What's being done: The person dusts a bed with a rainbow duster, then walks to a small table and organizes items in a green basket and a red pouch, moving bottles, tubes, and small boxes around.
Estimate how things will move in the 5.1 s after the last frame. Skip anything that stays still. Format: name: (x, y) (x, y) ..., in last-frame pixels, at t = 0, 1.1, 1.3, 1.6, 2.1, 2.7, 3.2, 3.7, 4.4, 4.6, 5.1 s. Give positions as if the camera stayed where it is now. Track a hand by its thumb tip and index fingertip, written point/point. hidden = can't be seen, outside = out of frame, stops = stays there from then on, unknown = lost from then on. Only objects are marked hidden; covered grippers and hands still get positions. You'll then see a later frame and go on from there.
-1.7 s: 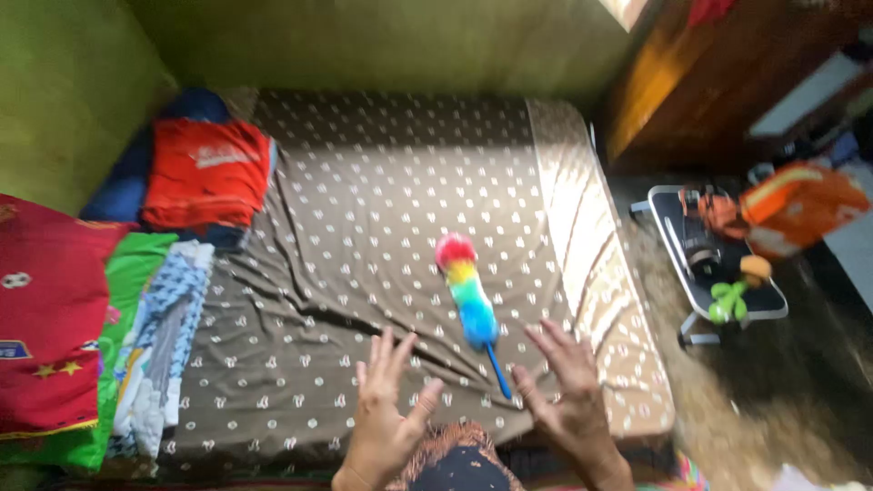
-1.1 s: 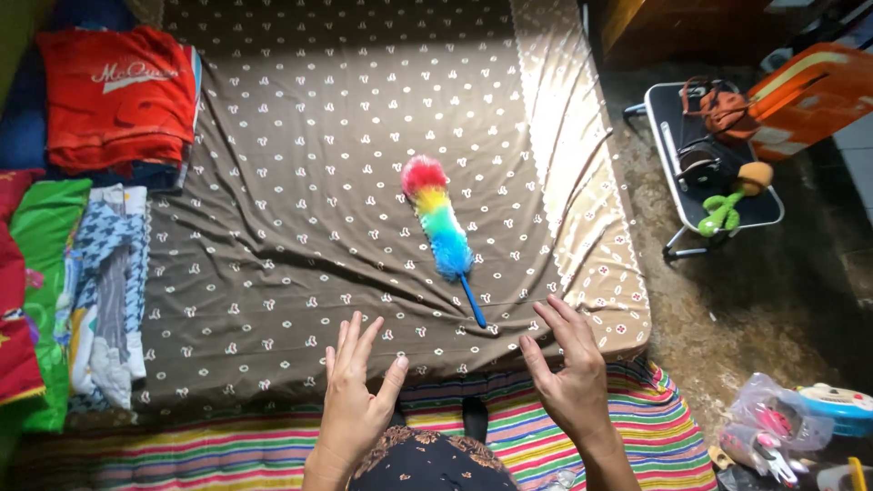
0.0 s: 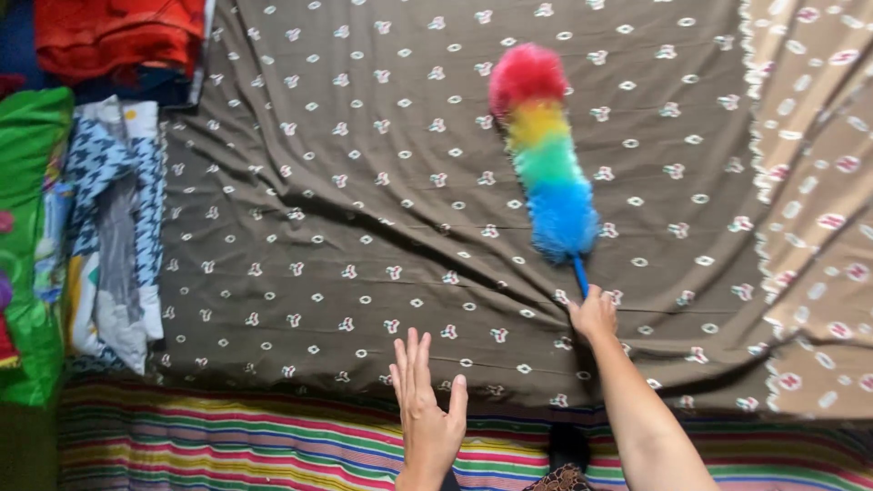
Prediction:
rainbow duster with blue handle: (551, 170) (403, 187) (559, 132) (320, 244) (635, 210) (515, 387) outside (791, 394) (703, 358) (681, 349) (615, 322)
left hand: (460, 379)/(425, 334) (430, 374)/(402, 340) (424, 380)/(396, 344) (407, 398)/(385, 367) (471, 383)/(453, 343) outside outside outside outside outside outside/(811, 458)
right hand: (569, 301)/(592, 287) (480, 296)/(490, 292) (523, 206)/(518, 218) (385, 326)/(392, 329) (625, 341)/(629, 345) (648, 464)/(659, 465) outside outside unknown

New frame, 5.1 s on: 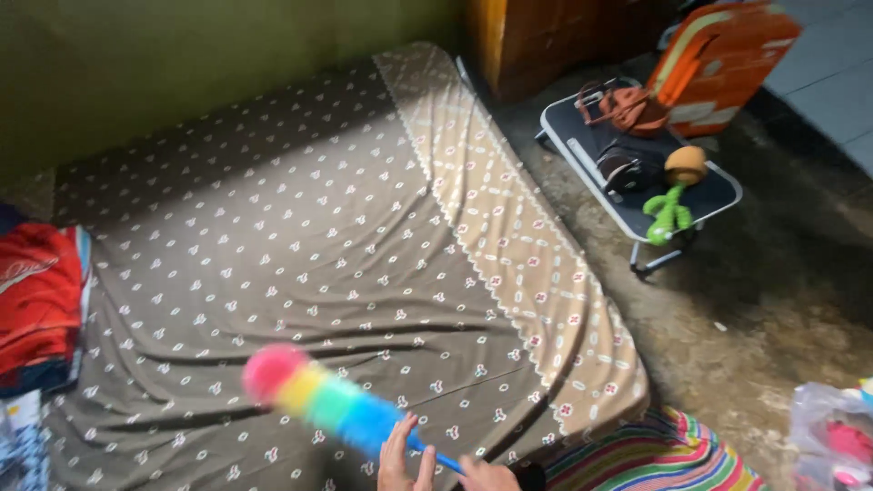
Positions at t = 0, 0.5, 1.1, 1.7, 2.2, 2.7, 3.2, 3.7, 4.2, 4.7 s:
rainbow duster with blue handle: (344, 409) (530, 246) (392, 327) (290, 220) (428, 180) (260, 312) (437, 139) (259, 259) (383, 84) (342, 116)
left hand: (429, 449)/(412, 418) (424, 417)/(401, 391) (419, 395)/(393, 366) (383, 267)/(353, 271) (446, 254)/(436, 251) (357, 281)/(346, 291) (431, 222)/(421, 214) (348, 239)/(334, 246) (387, 194)/(389, 193) (342, 190)/(345, 189)
right hand: (446, 476)/(457, 466) (548, 324)/(552, 333) (471, 356)/(481, 358) (387, 288)/(393, 291) (432, 275)/(436, 274) (345, 302)/(358, 305) (364, 273)/(372, 276) (345, 261)/(349, 264) (392, 185)/(399, 189) (408, 160)/(414, 166)

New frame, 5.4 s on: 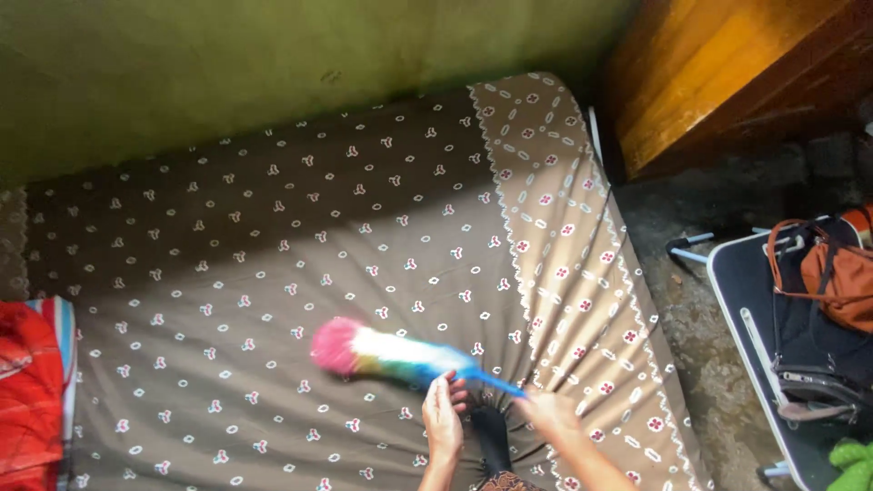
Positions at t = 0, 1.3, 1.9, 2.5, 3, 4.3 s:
rainbow duster with blue handle: (409, 360) hidden outside outside (472, 477) (472, 477)
left hand: (438, 382)/(451, 371) outside outside outside outside outside

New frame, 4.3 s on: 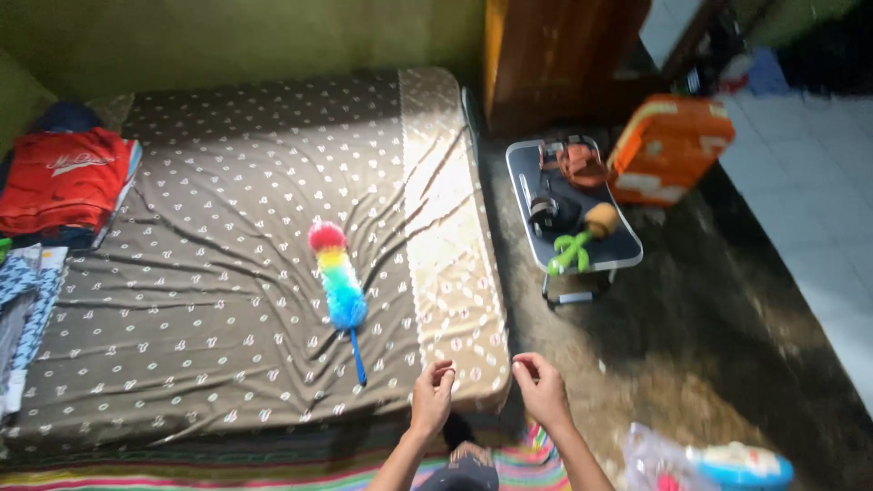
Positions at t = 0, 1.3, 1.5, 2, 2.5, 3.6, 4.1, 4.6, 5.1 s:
brown patterned bed sheet: (259, 259) (259, 259) (259, 259) (259, 259) (263, 232) (262, 239) (265, 240) (260, 242) (270, 241)
left hand: (452, 371)/(452, 363) (352, 285)/(346, 288) (334, 296)/(329, 297) (345, 315)/(335, 314) (362, 322)/(346, 321) (367, 322)/(365, 328) (369, 318)/(371, 325) (361, 328)/(355, 336) (340, 316)/(343, 324)
right hand: (518, 365)/(517, 361) (372, 216)/(371, 219) (359, 222)/(356, 222) (353, 257)/(353, 256) (359, 270)/(352, 271) (365, 282)/(361, 284) (365, 286)/(362, 286) (345, 282)/(337, 282) (357, 259)/(359, 273)

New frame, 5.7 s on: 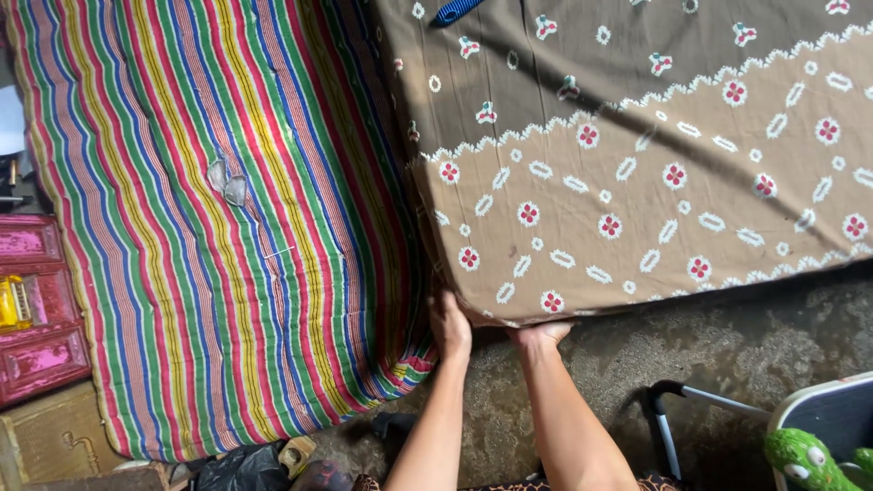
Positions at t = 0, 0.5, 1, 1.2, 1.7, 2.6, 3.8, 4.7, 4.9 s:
brown patterned bed sheet: (628, 143) (634, 155) (638, 171) (663, 205) outside stops
left hand: (441, 293)/(435, 290) (454, 299)/(469, 287) (482, 333)/(481, 333) (472, 353)/(471, 369) (469, 446)/(444, 418) outside outside outside outside
right hand: (584, 300)/(550, 266) (579, 299)/(536, 272) (533, 318)/(516, 307) (555, 337)/(542, 341) (522, 417)/(519, 422) outside outside outside outside

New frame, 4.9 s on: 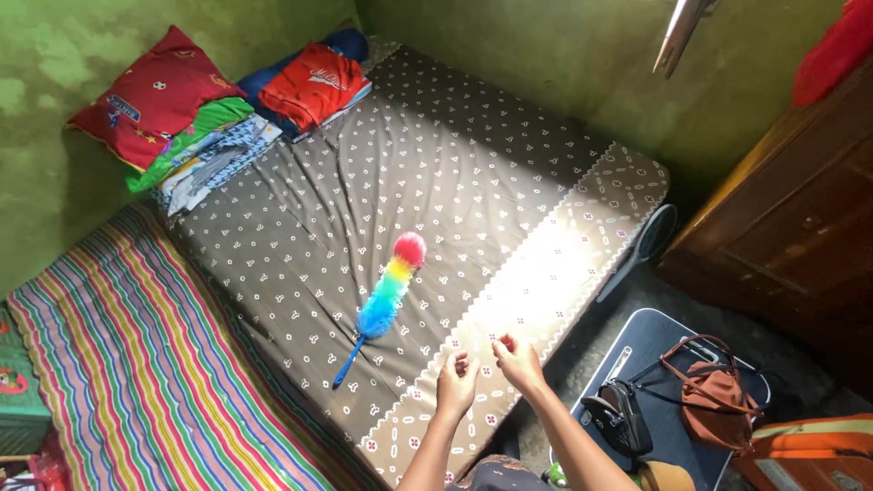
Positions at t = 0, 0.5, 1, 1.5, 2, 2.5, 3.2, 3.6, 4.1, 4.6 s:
left hand: (476, 362)/(466, 354) (466, 381)/(461, 372) (469, 408)/(460, 395) (378, 441)/(365, 431) outside outside outside outside outside outside
right hand: (493, 343)/(493, 350) (496, 384)/(500, 388) (510, 432)/(515, 438) (429, 421)/(434, 422) outside outside outside outside outside outside

